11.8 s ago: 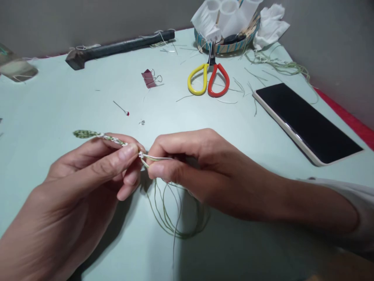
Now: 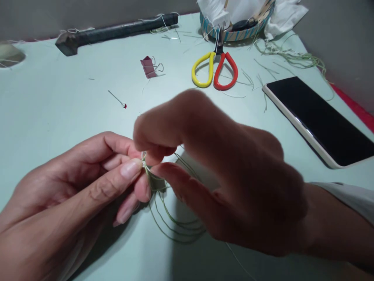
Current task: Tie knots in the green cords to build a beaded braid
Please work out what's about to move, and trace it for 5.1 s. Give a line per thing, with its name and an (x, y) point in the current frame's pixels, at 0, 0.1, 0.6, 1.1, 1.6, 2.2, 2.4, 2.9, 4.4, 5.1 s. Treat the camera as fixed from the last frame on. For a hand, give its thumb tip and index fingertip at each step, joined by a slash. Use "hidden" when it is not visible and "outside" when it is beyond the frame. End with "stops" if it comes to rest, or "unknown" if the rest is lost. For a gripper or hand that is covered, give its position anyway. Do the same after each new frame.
left hand: (130, 168)/(132, 171) (123, 172)/(122, 181) (113, 146)/(126, 130) (144, 170)/(139, 171) (143, 174)/(135, 166) (128, 146)/(130, 131) (126, 158)/(129, 142) (134, 161)/(136, 130) (141, 160)/(145, 168) (140, 171)/(136, 156)

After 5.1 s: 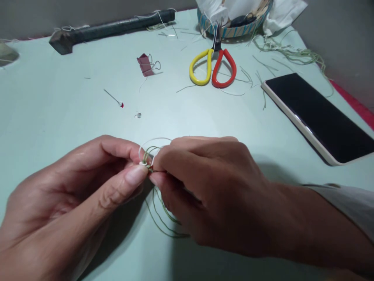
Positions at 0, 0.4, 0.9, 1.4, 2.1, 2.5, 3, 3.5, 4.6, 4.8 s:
green and white cord braid: (147, 166) (145, 166) (144, 167) (148, 171) (146, 172) (147, 172) (144, 172) (151, 178) (152, 181) (148, 174)
left hand: (139, 174)/(135, 158) (144, 168)/(145, 158) (141, 178)/(138, 160) (140, 174)/(136, 163) (136, 173)/(142, 152) (136, 170)/(140, 168) (133, 166)/(136, 161) (130, 149)/(140, 144) (144, 181)/(144, 159) (141, 173)/(145, 169)
right hand: (165, 173)/(180, 205) (164, 186)/(181, 214) (161, 185)/(175, 218) (169, 157)/(147, 166) (159, 160)/(148, 177) unknown

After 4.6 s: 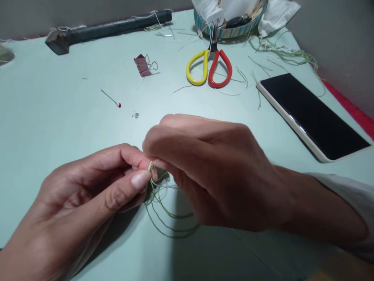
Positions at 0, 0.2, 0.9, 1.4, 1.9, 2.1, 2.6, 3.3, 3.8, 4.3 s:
green and white cord braid: (151, 178) (148, 171) (148, 171) (147, 171) (146, 169) (144, 170) (144, 165) (150, 173) (147, 169) (149, 176)
left hand: (143, 178)/(144, 158) (141, 170)/(144, 168) (143, 173)/(139, 167) (131, 174)/(133, 157) (142, 170)/(144, 164) (143, 168)/(139, 173) (133, 164)/(122, 173) (130, 153)/(134, 150) (144, 175)/(140, 167) (126, 142)/(137, 125)
right hand: (167, 152)/(161, 181) (173, 157)/(167, 174) (158, 153)/(157, 167) (178, 156)/(170, 181) (167, 145)/(149, 166) (165, 149)/(148, 169) (180, 158)/(152, 182) (164, 157)/(144, 180) (168, 155)/(150, 171) (165, 155)/(150, 183)

